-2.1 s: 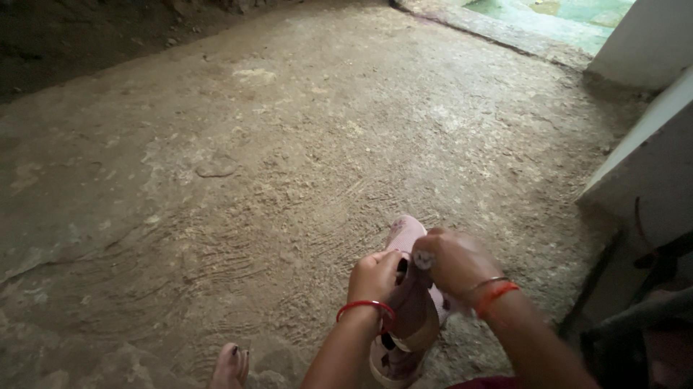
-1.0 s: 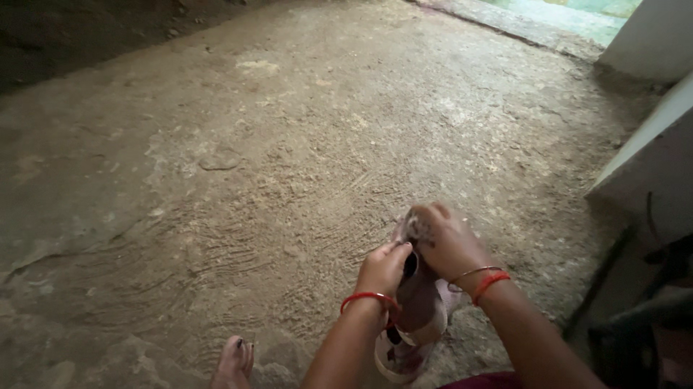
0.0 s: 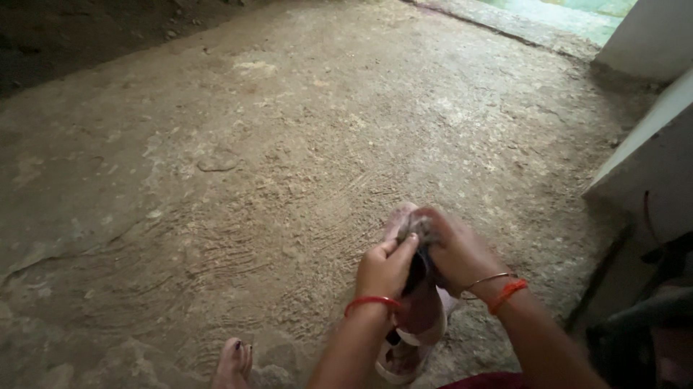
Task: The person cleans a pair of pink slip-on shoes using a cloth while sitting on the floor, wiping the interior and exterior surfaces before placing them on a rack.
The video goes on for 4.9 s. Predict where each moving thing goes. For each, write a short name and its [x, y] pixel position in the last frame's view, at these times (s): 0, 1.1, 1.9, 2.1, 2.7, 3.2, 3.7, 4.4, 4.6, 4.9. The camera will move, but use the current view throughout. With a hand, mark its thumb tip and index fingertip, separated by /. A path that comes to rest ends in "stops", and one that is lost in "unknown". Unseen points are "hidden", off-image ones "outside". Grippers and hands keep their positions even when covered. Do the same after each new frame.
pink slip-on shoe: [418, 286] [419, 292] [412, 288] [411, 289] [394, 292] [423, 234] [416, 274] [417, 278] [413, 278] [420, 274]
patterned grey cleaning cloth: [419, 231] [417, 258] [412, 255] [418, 254] [403, 258] [485, 216] [424, 264] [408, 258] [419, 251] [451, 242]
left hand: [411, 233]/[419, 245] [408, 275]/[406, 263] [401, 253]/[387, 242] [396, 250]/[375, 231] [379, 260]/[361, 223] [416, 248]/[401, 199] [399, 291]/[387, 234] [397, 291]/[389, 268] [392, 284]/[383, 264] [403, 289]/[396, 268]
right hand: [426, 249]/[410, 228] [433, 261]/[417, 242] [412, 258]/[407, 248] [419, 255]/[412, 234] [418, 270]/[399, 247] [504, 211]/[490, 182] [435, 259]/[432, 241] [421, 257]/[411, 243] [428, 249]/[413, 228] [450, 249]/[455, 232]

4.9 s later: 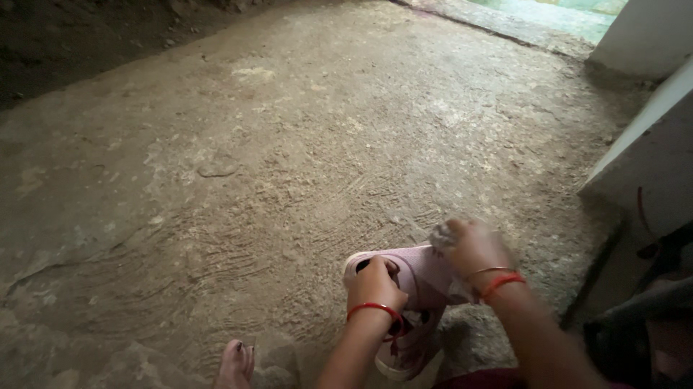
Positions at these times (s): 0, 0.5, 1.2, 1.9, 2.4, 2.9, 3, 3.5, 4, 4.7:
patterned grey cleaning cloth: [445, 243] [431, 236] [436, 241] [407, 264] [431, 228] [403, 274] [399, 279] [378, 254] [383, 254] [418, 258]
left hand: [399, 291]/[392, 270] [392, 288]/[381, 265] [396, 291]/[379, 266] [387, 258]/[369, 253] [398, 274]/[376, 255] [377, 261]/[370, 265] [373, 264]/[365, 276] [384, 257]/[376, 259] [389, 261]/[385, 264] [373, 253]/[371, 258]
right hand: [444, 250]/[449, 233] [426, 244]/[424, 224] [430, 236]/[433, 228] [411, 272]/[401, 255] [439, 239]/[430, 210] [407, 274]/[393, 265] [409, 280]/[392, 270] [391, 249]/[372, 233] [398, 254]/[384, 237] [402, 260]/[410, 242]

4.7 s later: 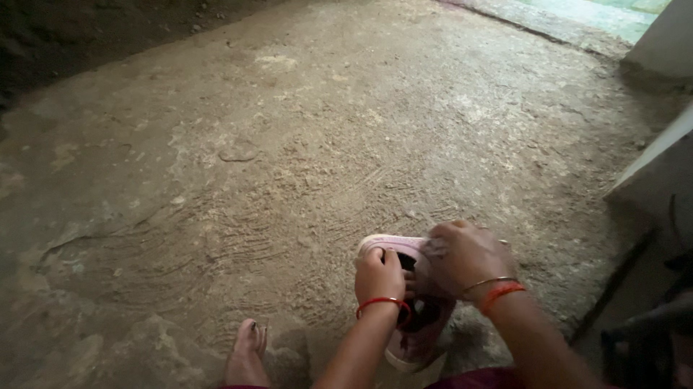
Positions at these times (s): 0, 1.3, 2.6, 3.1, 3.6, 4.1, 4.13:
pink slip-on shoe: [422, 265] [417, 257] [408, 275] [404, 266] [404, 263] [409, 273] [409, 273]
patterned grey cleaning cloth: [435, 251] [447, 261] [424, 248] [434, 277] [438, 281] [439, 271] [439, 269]
left hand: [389, 244]/[386, 249] [393, 251]/[390, 259] [398, 250]/[400, 237] [392, 245]/[384, 230] [392, 246]/[389, 232] [410, 254]/[411, 220] [412, 254]/[413, 220]
right hand: [420, 252]/[428, 235] [441, 261]/[437, 236] [421, 252]/[414, 228] [433, 281]/[408, 264] [449, 281]/[413, 265] [446, 276]/[415, 258] [446, 275]/[415, 256]

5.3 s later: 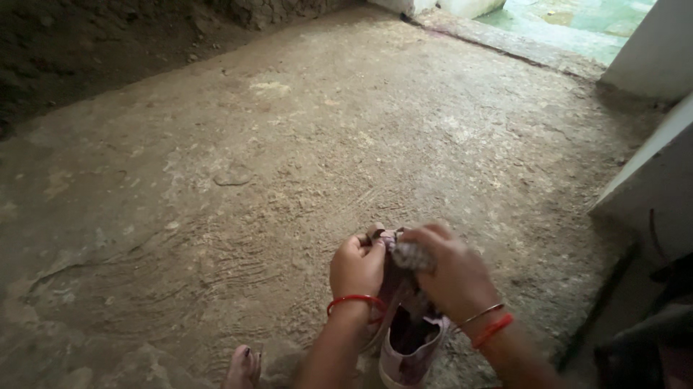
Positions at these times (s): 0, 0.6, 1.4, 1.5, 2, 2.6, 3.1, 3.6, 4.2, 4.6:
pink slip-on shoe: [388, 279] [383, 276] [379, 265] [378, 266] [379, 264] [378, 257] [404, 287] [412, 291] [409, 304] [414, 306]
patterned grey cleaning cloth: [412, 257] [405, 265] [390, 286] [391, 287] [392, 302] [416, 283] [466, 265] [422, 262] [443, 294] [442, 286]
left hand: [382, 239]/[375, 244] [373, 224]/[373, 237] [352, 212]/[370, 233] [351, 211]/[370, 226] [351, 211]/[369, 241] [354, 212]/[354, 230] [396, 318]/[398, 302] [402, 268]/[397, 271] [389, 271]/[391, 278] [403, 266]/[406, 274]
right hand: [415, 260]/[400, 239] [415, 272]/[397, 244] [401, 297]/[379, 271] [400, 303]/[371, 281] [394, 309]/[370, 292] [410, 291]/[393, 268] [461, 245]/[460, 221] [430, 265]/[416, 248] [422, 286]/[425, 274] [430, 277]/[432, 268]

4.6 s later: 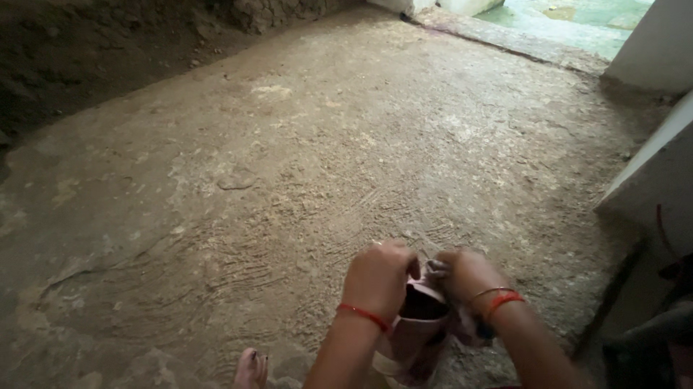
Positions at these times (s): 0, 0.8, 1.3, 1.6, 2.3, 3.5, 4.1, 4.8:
pink slip-on shoe: [418, 308] [424, 302] [422, 305] [418, 306] [414, 299] [409, 291] [410, 287] [363, 270]
patterned grey cleaning cloth: [446, 286] [459, 270] [461, 272] [453, 285] [448, 280] [441, 285] [462, 282] [441, 294]
left hand: [406, 268]/[409, 276] [394, 277]/[397, 275] [406, 285]/[401, 270] [407, 223]/[392, 224] [408, 284]/[384, 284] [403, 280]/[375, 281] [400, 300]/[387, 290] [373, 287]/[375, 274]
right hand: [434, 278]/[436, 269] [453, 278]/[457, 256] [454, 271]/[463, 263] [461, 276]/[440, 256] [455, 276]/[438, 253] [451, 283]/[427, 259] [470, 277]/[457, 249] [443, 285]/[427, 259]

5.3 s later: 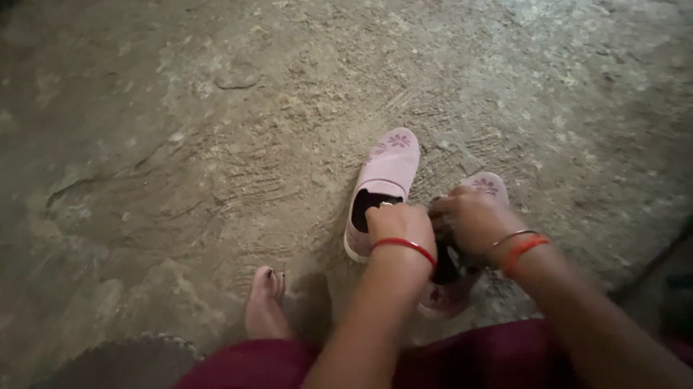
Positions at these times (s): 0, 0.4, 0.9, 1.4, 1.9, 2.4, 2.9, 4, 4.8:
pink slip-on shoe: [459, 249] [456, 247] [457, 228] [469, 226] [480, 216] [490, 225] [493, 214] [504, 211] [504, 226]
patterned grey cleaning cloth: [446, 232] [458, 211] [500, 222] [487, 244] [491, 227] [504, 249] [485, 223] [517, 288] [443, 213]
left hand: [419, 228]/[415, 226] [425, 234]/[419, 223] [432, 220]/[426, 213] [454, 258]/[450, 252] [468, 244]/[458, 244] [457, 236]/[450, 239] [455, 234]/[452, 215] [467, 230]/[460, 202] [467, 255]/[456, 246]
right hand: [446, 227]/[434, 214] [446, 219]/[453, 188] [509, 212]/[489, 190] [479, 229]/[461, 207] [502, 229]/[488, 204] [498, 240]/[473, 216] [492, 220]/[479, 189] [500, 283]/[474, 250] [458, 221]/[426, 213]

